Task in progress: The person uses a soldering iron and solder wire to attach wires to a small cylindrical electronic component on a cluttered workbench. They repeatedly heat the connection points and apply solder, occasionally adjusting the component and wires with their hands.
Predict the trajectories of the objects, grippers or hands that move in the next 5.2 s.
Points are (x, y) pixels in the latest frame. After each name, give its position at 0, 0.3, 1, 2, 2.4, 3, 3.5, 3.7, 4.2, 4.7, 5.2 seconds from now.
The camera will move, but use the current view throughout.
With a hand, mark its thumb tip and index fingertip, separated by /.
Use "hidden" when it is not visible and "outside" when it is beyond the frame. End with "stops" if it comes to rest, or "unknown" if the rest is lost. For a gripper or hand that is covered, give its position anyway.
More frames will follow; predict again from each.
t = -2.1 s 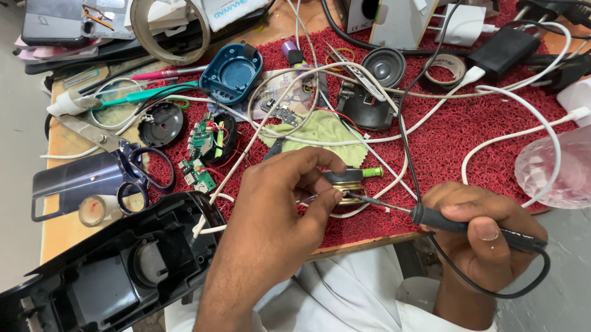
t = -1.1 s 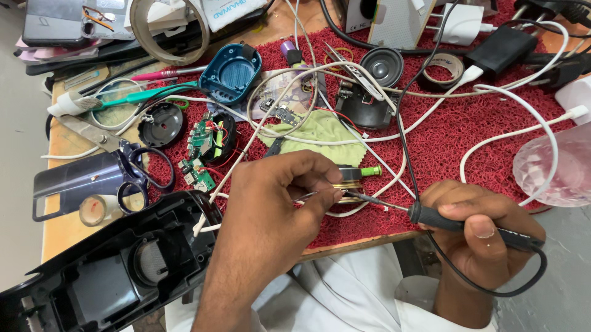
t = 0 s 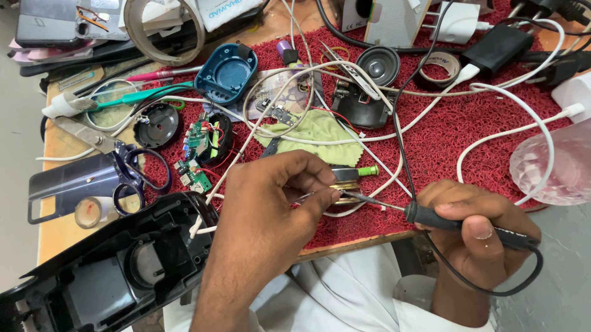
black-handled soldering iron: (427, 217) (429, 217) (429, 218) (455, 173) (384, 157) (373, 152) (417, 162) (417, 196) (426, 235) (399, 260) (400, 259)
left hand: (329, 196)/(327, 184) (331, 197)/(327, 185) (329, 201)/(328, 191) (326, 197)/(323, 187) (324, 202)/(318, 182) (327, 209)/(323, 186) (324, 195)/(316, 187) stops
right hand: (480, 224)/(452, 208) (482, 224)/(455, 208) (481, 224)/(454, 207) (410, 236)/(440, 207) (326, 208)/(356, 200) (334, 207)/(350, 197) (373, 209)/(393, 184) (412, 255)/(411, 213) (437, 281)/(439, 234) (405, 296)/(399, 268) (407, 294)/(400, 268)

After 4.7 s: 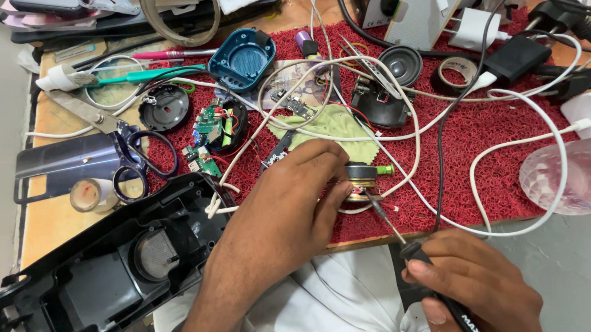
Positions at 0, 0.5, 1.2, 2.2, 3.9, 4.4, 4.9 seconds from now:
black-handled soldering iron: (416, 255) (417, 254) (416, 249) (418, 247) hidden hidden (404, 226)
right hand: (420, 291)/(417, 263) (422, 288)/(418, 263) (428, 281)/(422, 255) (440, 290)/(428, 246) unknown

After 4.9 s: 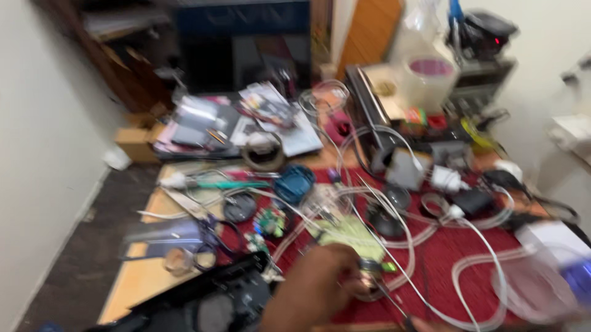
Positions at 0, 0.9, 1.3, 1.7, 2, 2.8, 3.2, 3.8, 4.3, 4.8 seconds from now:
black-handled soldering iron: (407, 323) outside outside (428, 318) (419, 326) outside outside (395, 266) (398, 263) (414, 326)
left hand: (361, 293)/(353, 280) (367, 289)/(356, 275) (361, 288)/(356, 276) (362, 286)/(358, 277) (363, 277)/(357, 272) (353, 275)/(358, 276) (352, 274)/(359, 276) (359, 285)/(362, 278) (361, 279)/(353, 280) (361, 276)/(352, 275)
right hand: outside/(393, 316) outside outside outside/(439, 317) outside/(429, 329) outside outside/(414, 331) (376, 290)/(388, 272) (381, 284)/(391, 271) outside/(434, 324)

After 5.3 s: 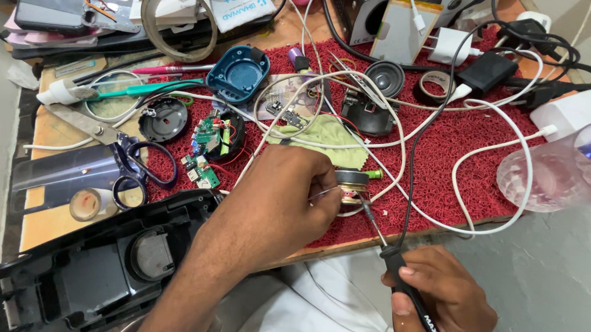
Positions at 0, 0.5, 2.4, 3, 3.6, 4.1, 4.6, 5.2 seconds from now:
black-handled soldering iron: (393, 262) (388, 263) hidden hidden (383, 244) (384, 247) (384, 250) (382, 252)
small cylindrical brass and black speaker: (353, 186) (353, 186) hidden (353, 201) (342, 183) stops
right hand: (395, 283)/(414, 265) (387, 286)/(400, 276) unknown

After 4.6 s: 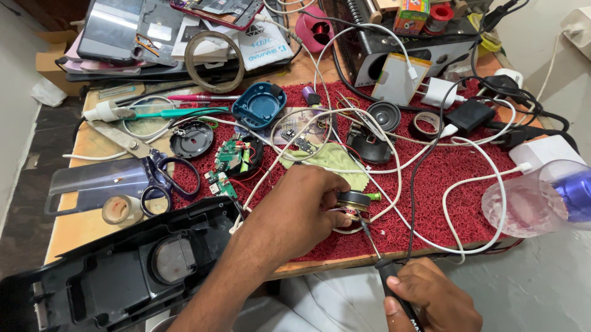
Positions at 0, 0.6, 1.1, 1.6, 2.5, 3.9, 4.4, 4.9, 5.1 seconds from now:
black-handled soldering iron: (386, 271) (385, 272) (384, 272) (385, 275) (389, 275) (392, 276) (393, 274) (395, 274) (398, 279)
left hand: (346, 226)/(345, 197) (345, 227)/(345, 199) (348, 226)/(346, 199) (351, 228)/(346, 201) (347, 229)/(345, 204) (345, 212)/(357, 191) (342, 209)/(354, 196) stops
right hand: (391, 288)/(398, 283) (385, 297)/(394, 289) (385, 301)/(387, 293) (384, 303)/(386, 291) (395, 296)/(402, 283) (395, 299)/(402, 287) (397, 298)/(405, 284) (401, 299)/(409, 283) (403, 305)/(409, 288)

